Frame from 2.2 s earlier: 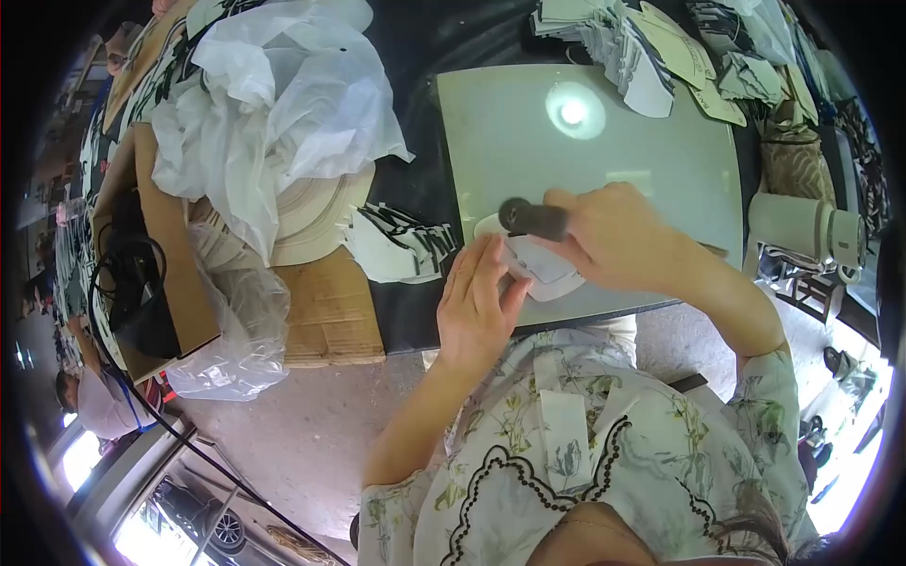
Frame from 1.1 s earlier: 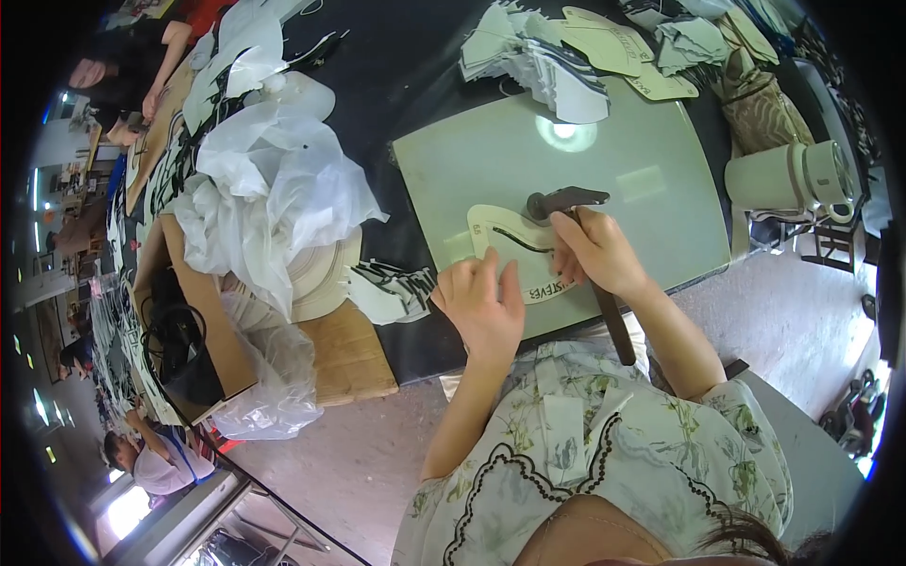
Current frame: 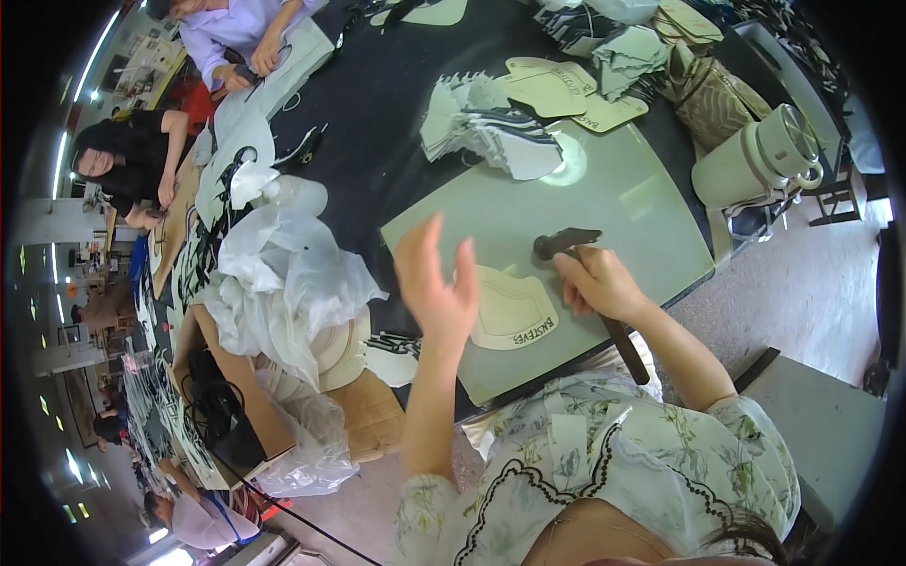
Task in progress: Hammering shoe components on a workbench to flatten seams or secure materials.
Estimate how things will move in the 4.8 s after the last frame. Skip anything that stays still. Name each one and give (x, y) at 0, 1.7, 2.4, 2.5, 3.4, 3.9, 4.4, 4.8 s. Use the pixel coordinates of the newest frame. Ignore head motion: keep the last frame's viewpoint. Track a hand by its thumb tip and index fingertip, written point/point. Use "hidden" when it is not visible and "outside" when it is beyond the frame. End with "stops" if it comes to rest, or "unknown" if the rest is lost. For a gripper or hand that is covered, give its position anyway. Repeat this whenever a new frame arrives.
dark metal hammer: (571, 248) (556, 248) (555, 250) (554, 251) (559, 261) (552, 297) (550, 294) (544, 300)
cream template card lettered BASTEVER: (510, 308) (510, 308) (510, 308) (510, 308) (515, 324) (522, 324) (526, 318) (526, 318)
white fabric shoe piece with black edge: (529, 157) (513, 330) (518, 325) (518, 325) (522, 325) (531, 328) stops
left hand: (466, 242)/(440, 216) (501, 327)/(506, 308) (506, 322)/(512, 303) (506, 322)/(512, 302) (513, 328)/(494, 307) (518, 320)/(509, 310) (524, 327)/(528, 309) (524, 323)/(526, 311)
right hand: (558, 257)/(564, 279) (543, 259)/(555, 282) (542, 261)/(553, 283) (541, 261)/(552, 283) (547, 283)/(569, 291) (555, 312)/(579, 302) (556, 305)/(579, 295) (548, 308)/(574, 297)

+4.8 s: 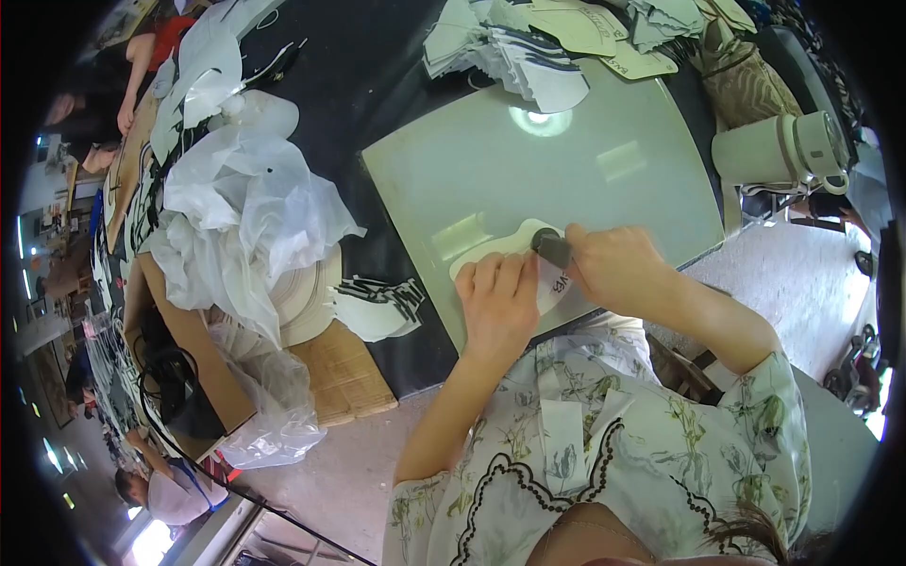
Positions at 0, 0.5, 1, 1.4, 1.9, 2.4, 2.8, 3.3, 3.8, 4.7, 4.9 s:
dark metal hammer: (555, 249) (553, 244) (553, 251) (544, 257) (543, 260) (532, 260) (528, 265) (524, 261) (507, 256) (508, 266) (579, 273)
cream template card lettered BASTEVER: (535, 266) (535, 266) (535, 266) (526, 275) (518, 276) (518, 276) (518, 276) (518, 276) (518, 276) (528, 291) (520, 292)
white fabric shoe piece with black edge: (545, 282) (539, 282) (535, 284) (529, 286) (524, 286) (522, 289) (525, 292) (518, 285) (517, 285) (525, 297) (518, 299)
left hand: (528, 274)/(532, 260) (514, 285)/(520, 258) (514, 281)/(517, 260) (510, 281)/(511, 262) (503, 285)/(499, 266) (506, 293)/(497, 272) (507, 295)/(494, 276) (483, 289)/(482, 272) (488, 288)/(481, 274) (483, 286)/(463, 260) (475, 284)/(462, 258)
right hand: (560, 259)/(588, 250) (559, 257)/(586, 247) (559, 265)/(582, 251) (554, 269)/(573, 250) (550, 273)/(570, 257) (539, 273)/(563, 257) (533, 272)/(554, 256) (534, 272)/(555, 256) (515, 271)/(538, 252) (524, 274)/(544, 257) (567, 290)/(580, 268)

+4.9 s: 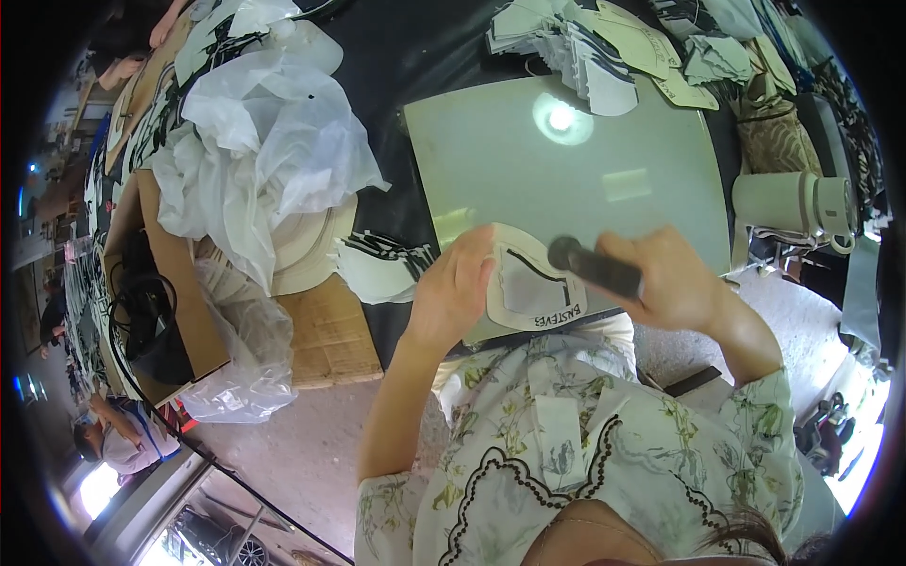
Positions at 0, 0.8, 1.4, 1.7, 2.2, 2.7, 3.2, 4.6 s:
dark metal hammer: (602, 270) (591, 232) (587, 230) (588, 220) (605, 199) (615, 190) (617, 192) (605, 195)
cream template card lettered BASTEVER: (532, 280) (535, 275) (537, 278) (532, 263) (548, 252) (552, 262) stops
white fabric shoe piece with black edge: (532, 286) (538, 283) (538, 285) (435, 268) (361, 279) (337, 274) (352, 278) hidden
left hand: (491, 263)/(487, 233) (515, 279)/(503, 258) (510, 272)/(507, 269) (395, 264)/(387, 260) (330, 283)/(323, 280) (344, 281)/(317, 263) (351, 257)/(332, 242) (590, 91)/(594, 62)
right hand: (588, 284)/(604, 266) (586, 241)/(576, 258) (576, 239)/(570, 258) (577, 227)/(571, 248) (593, 205)/(596, 230) (605, 193)/(609, 223) (606, 198)/(609, 226) (596, 206)/(591, 222)

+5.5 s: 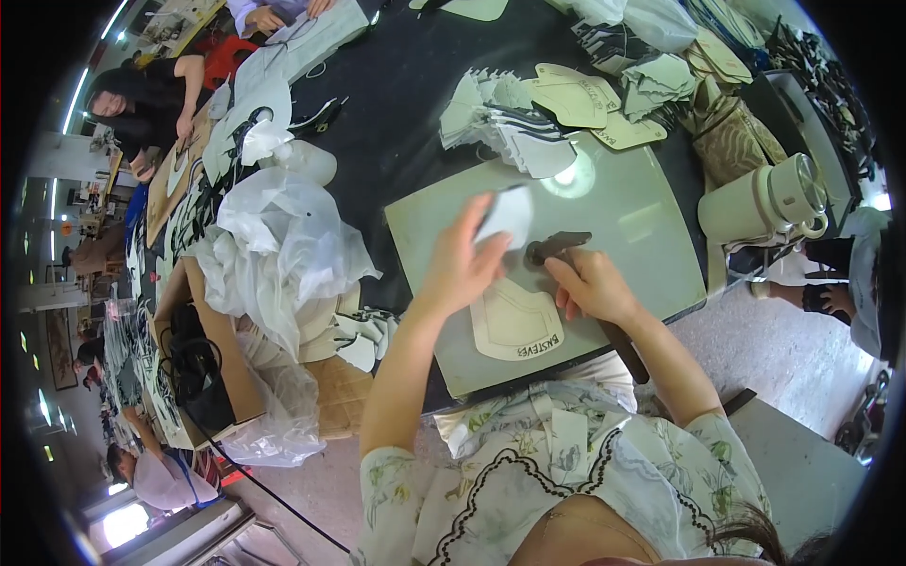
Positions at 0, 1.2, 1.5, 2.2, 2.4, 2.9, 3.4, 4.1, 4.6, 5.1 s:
dark metal hammer: (562, 253) (565, 277) (565, 276) (565, 277) (553, 287) (542, 288) (553, 308) (542, 306) stops
white fabric shoe piece with black edge: (508, 218) (515, 325) (516, 324) (517, 323) (515, 323) (505, 323) (509, 326) (527, 334) (527, 332) (519, 333)
left hand: (504, 232)/(503, 212) (507, 318)/(507, 291) (505, 318)/(503, 286) (506, 317)/(498, 286) (508, 315)/(499, 286) (490, 329)/(473, 298) (499, 337)/(482, 309) (507, 332)/(519, 310) (505, 333)/(514, 309) (490, 336)/(505, 314)
right hand: (550, 264)/(555, 280) (553, 288)/(555, 306) (553, 287)/(559, 307) (552, 286)/(555, 304) (543, 295)/(540, 311) (530, 303)/(534, 317) (550, 319)/(572, 310) (546, 320)/(571, 314) (542, 316)/(567, 307) (543, 316)/(569, 306)

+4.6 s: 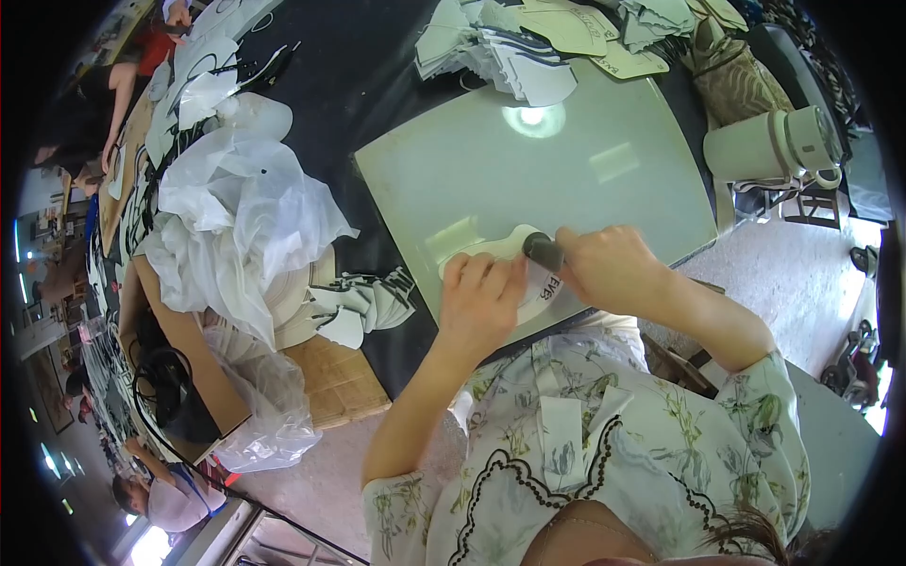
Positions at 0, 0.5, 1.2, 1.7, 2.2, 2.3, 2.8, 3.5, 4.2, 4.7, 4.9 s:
dark metal hammer: (545, 253) (544, 252) (541, 255) (544, 261) (534, 257) (533, 263) (521, 265) (514, 266) stops
white fabric shoe piece with black edge: (534, 284) (525, 286) (523, 288) (518, 288) (517, 289) (519, 289) (514, 291) (514, 292) (507, 294) (501, 292) (499, 293)
left hand: (509, 288)/(519, 260) (492, 293)/(509, 266) (495, 294)/(508, 267) (490, 287)/(499, 270) (490, 286)/(498, 269) (491, 287)/(498, 270) (491, 287)/(494, 269) (486, 293)/(486, 273) (483, 301)/(473, 271) (466, 296)/(462, 272) (461, 289)/(461, 268)
right hand: (553, 266)/(578, 253) (552, 265)/(579, 252) (546, 265)/(568, 252) (556, 277)/(576, 263) (542, 271)/(560, 258) (542, 273)/(562, 259) (533, 276)/(554, 260) unknown

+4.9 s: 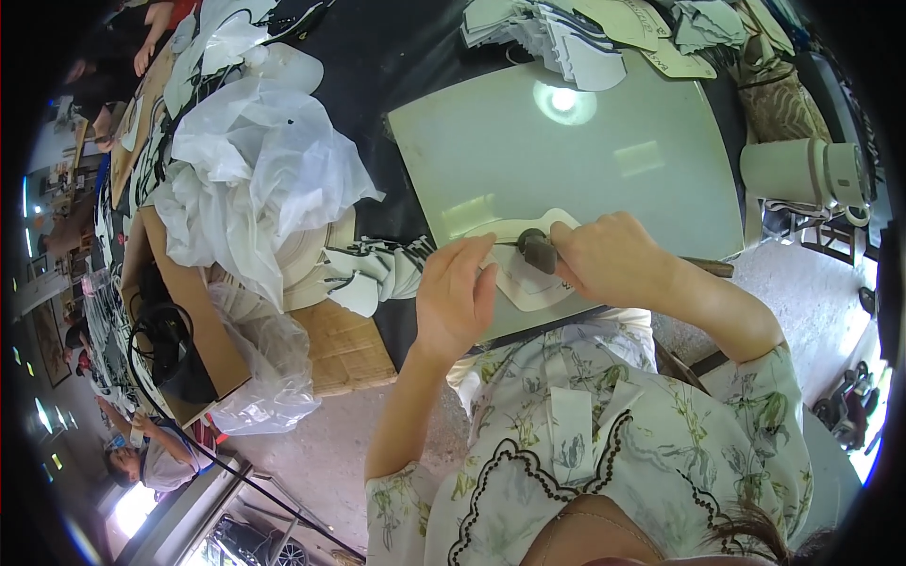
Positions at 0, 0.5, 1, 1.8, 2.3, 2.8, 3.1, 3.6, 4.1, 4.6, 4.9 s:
dark metal hammer: (538, 250) (535, 227) (517, 238) (516, 213) (541, 207) (545, 217) (524, 239) (523, 241) (510, 240) (561, 193) (561, 199)
left hand: (486, 264)/(490, 243) (487, 276)/(496, 247) (489, 278)/(494, 251) (494, 268)/(492, 250) (495, 238)/(488, 242) (505, 268)/(505, 249) (508, 268)/(504, 248) (506, 268)/(499, 250) (506, 266)/(494, 260) (487, 252)/(480, 243) (499, 247)/(492, 249)
right hand: (551, 264)/(579, 249) (543, 248)/(567, 235) (529, 252)/(557, 240) (524, 234)/(551, 224) (534, 226)/(556, 238) (536, 235)/(560, 230) (535, 255)/(565, 240) (535, 257)/(565, 244) (523, 250)/(549, 235) (551, 219)/(567, 233) (556, 216)/(566, 234)

